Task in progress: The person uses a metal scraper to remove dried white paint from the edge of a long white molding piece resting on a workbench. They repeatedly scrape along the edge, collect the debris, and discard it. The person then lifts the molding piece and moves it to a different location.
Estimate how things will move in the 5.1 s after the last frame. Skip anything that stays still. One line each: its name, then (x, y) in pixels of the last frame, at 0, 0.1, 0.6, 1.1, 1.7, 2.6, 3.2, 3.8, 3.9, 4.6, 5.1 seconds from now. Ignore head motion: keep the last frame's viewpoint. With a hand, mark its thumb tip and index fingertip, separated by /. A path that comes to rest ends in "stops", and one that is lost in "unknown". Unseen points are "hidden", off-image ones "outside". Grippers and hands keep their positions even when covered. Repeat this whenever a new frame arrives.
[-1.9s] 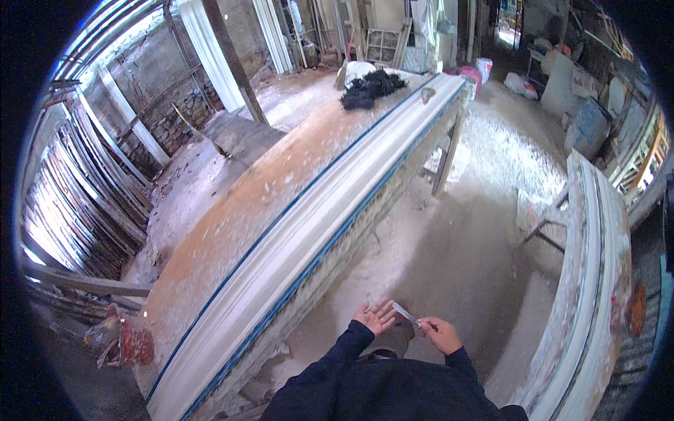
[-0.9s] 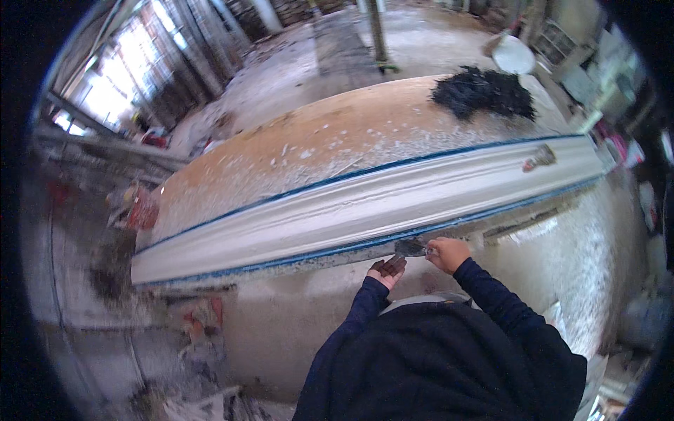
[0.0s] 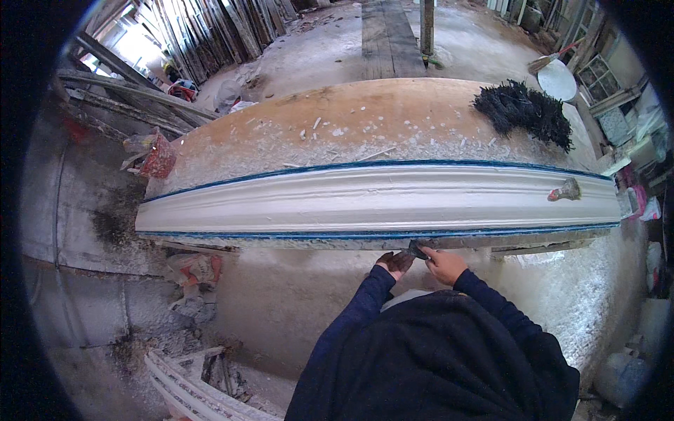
metal scraper: (420, 252) (422, 252) (423, 252) (425, 251) (418, 249) (388, 284) (398, 247) (386, 250) (394, 250) (369, 249) (359, 262)
handful of white scrapings: hidden hidden hidden hidden (389, 263) (378, 273) (358, 270) stops
left hand: (392, 252)/(403, 252) (393, 251)/(405, 252) (388, 251)/(401, 250) (378, 240)/(382, 245) (381, 253)/(386, 254) (358, 259)/(370, 252) (346, 259)/(355, 251) (351, 255)/(367, 250) (352, 253)/(368, 249) stops
right hand: (428, 262)/(424, 247) (430, 261)/(423, 247) (431, 264)/(424, 248) (436, 262)/(429, 249) (432, 266)/(417, 247) (398, 295)/(386, 272) (413, 263)/(401, 251) (399, 262)/(390, 254) (405, 261)/(397, 254) (377, 259)/(365, 243) (376, 273)/(357, 259)

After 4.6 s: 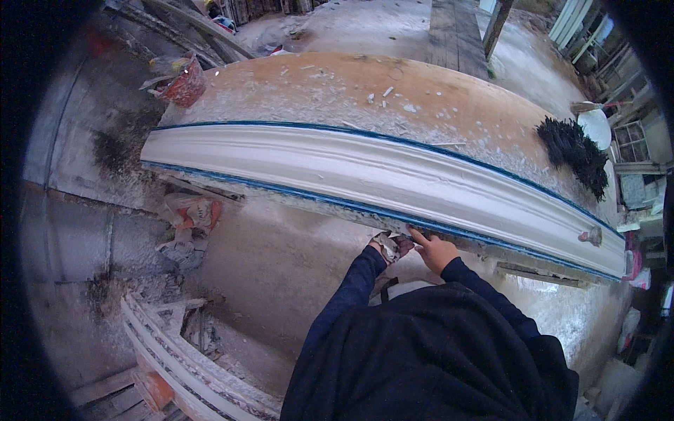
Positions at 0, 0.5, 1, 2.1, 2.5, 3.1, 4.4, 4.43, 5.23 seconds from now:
metal scraper: (415, 237) (405, 247) (410, 252) (410, 236) (416, 238) (413, 239) (410, 251) (411, 250) (398, 242)
handful of white scrapings: (388, 245) (389, 249) (379, 254) (373, 247) stops
left hand: (387, 232)/(404, 235) (386, 230)/(401, 230) (372, 237)/(390, 232) (371, 230)/(387, 228) (371, 229)/(389, 229) (376, 230)/(393, 232) (377, 230)/(389, 229) (377, 230)/(389, 229) (374, 225)/(388, 224)
right hand: (420, 249)/(413, 229) (418, 263)/(404, 244) (419, 262)/(419, 247) (418, 250)/(424, 246) (431, 261)/(424, 244) (427, 258)/(421, 245) (428, 265)/(420, 253) (428, 266)/(421, 254) (418, 255)/(409, 244)

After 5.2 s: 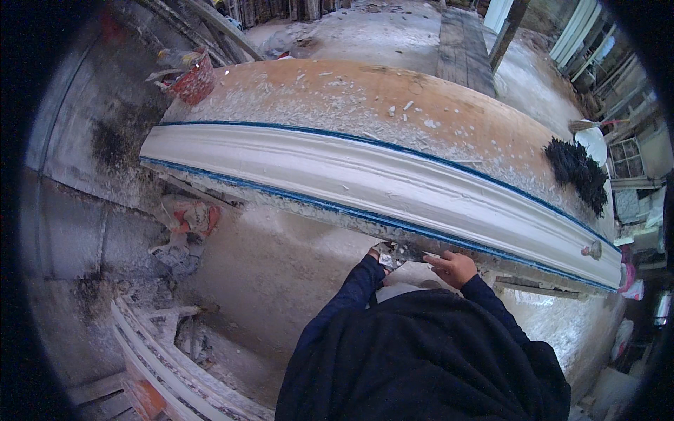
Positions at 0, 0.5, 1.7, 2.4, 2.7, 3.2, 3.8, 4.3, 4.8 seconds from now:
metal scraper: (417, 257) (433, 254) (408, 283) (282, 296) (218, 268) (157, 216) (163, 183) (157, 203) (182, 214)
handful of white scrapings: (390, 258) (390, 258) (349, 292) (276, 328) (228, 312) (180, 273) (148, 238) hidden hidden
left hand: (388, 238)/(402, 239) (390, 240)/(402, 240) (339, 283)/(347, 276) (266, 334)/(264, 319) (221, 317)/(219, 303) (175, 278)/(174, 268) (142, 243)/(143, 233) (141, 236)/(149, 232) (185, 202)/(197, 203)
right hand: (436, 270)/(428, 258) (447, 271)/(441, 257) (427, 294)/(417, 284) (302, 294)/(287, 290) (233, 269)/(224, 263) (167, 214)/(161, 213) (167, 189)/(166, 183) (158, 209)/(159, 201) (179, 226)/(186, 215)

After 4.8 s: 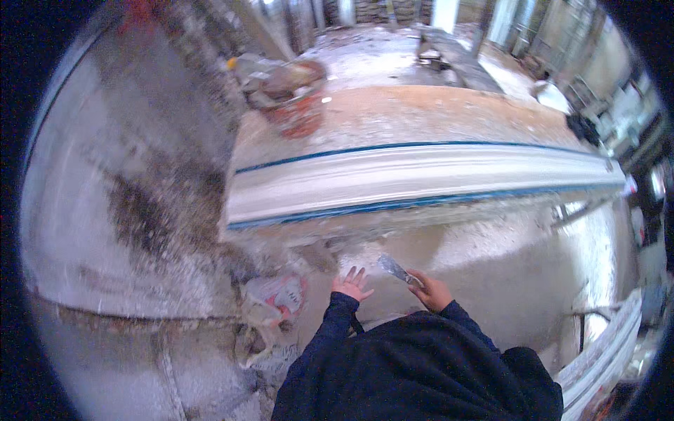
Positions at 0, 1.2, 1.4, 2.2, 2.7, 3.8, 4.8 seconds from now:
metal scraper: (402, 275) (566, 221) (565, 213) (563, 203) (559, 208) (554, 207) (556, 214)
left hand: (336, 274)/(354, 268) (530, 222)/(533, 227) (532, 220)/(535, 224) (529, 216)/(534, 215) (525, 218)/(532, 216) (529, 215)/(532, 214) (530, 212)/(537, 209)
right hand: (410, 289)/(411, 272) (568, 230)/(569, 228) (571, 221)/(571, 219) (568, 208)/(566, 204) (564, 211)/(563, 208) (557, 211)/(554, 202) (562, 219)/(556, 208)

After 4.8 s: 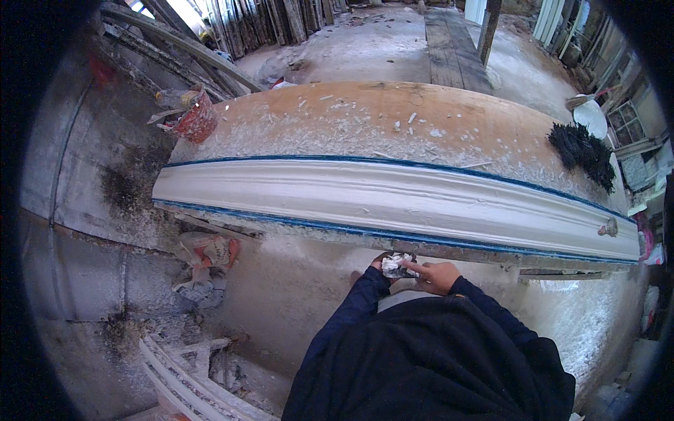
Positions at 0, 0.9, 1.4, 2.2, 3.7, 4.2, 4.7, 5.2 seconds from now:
metal scraper: (405, 270) (453, 260) (415, 252) (404, 254) (412, 253) (405, 251) (396, 250) (395, 252)
handful of white scrapings: (393, 264) (384, 270) (376, 267) stops
left hand: (390, 250)/(404, 250) (379, 256)/(396, 253) (370, 255)/(386, 253) stops
right hand: (421, 281)/(405, 262) (457, 271)/(467, 260) (421, 265)/(427, 250) (408, 264)/(415, 252) (420, 264)/(420, 250) (413, 262)/(412, 250) (406, 264)/(405, 254) (405, 266)/(401, 252)

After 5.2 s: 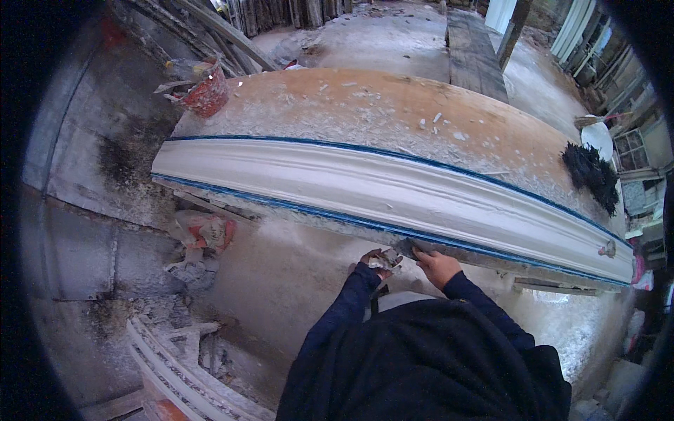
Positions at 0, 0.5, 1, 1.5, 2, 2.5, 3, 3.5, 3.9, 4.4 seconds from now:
metal scraper: (411, 250) (407, 251) (410, 251) (409, 250) (409, 252) (409, 251) (394, 263) (383, 268) (408, 251) (404, 255)
handful of white scrapings: (381, 261) (382, 261) (380, 259) (381, 259) (381, 260) (378, 256) (368, 255) (372, 254) (382, 257) (385, 257)
left hand: (379, 249)/(392, 247) (379, 249)/(392, 246) (378, 248)/(389, 244) (378, 247)/(391, 244) (378, 247)/(390, 246) (375, 244)/(388, 243) (370, 241)/(376, 244) (369, 241)/(382, 240) (374, 244)/(388, 242) (379, 243)/(392, 242)
right hand: (420, 265)/(416, 251) (416, 265)/(413, 251) (416, 263)/(415, 251) (419, 262)/(416, 251) (417, 264)/(414, 250) (413, 263)/(410, 247) (403, 273)/(398, 254) (385, 280)/(384, 256) (410, 263)/(412, 239) (408, 267)/(409, 243)

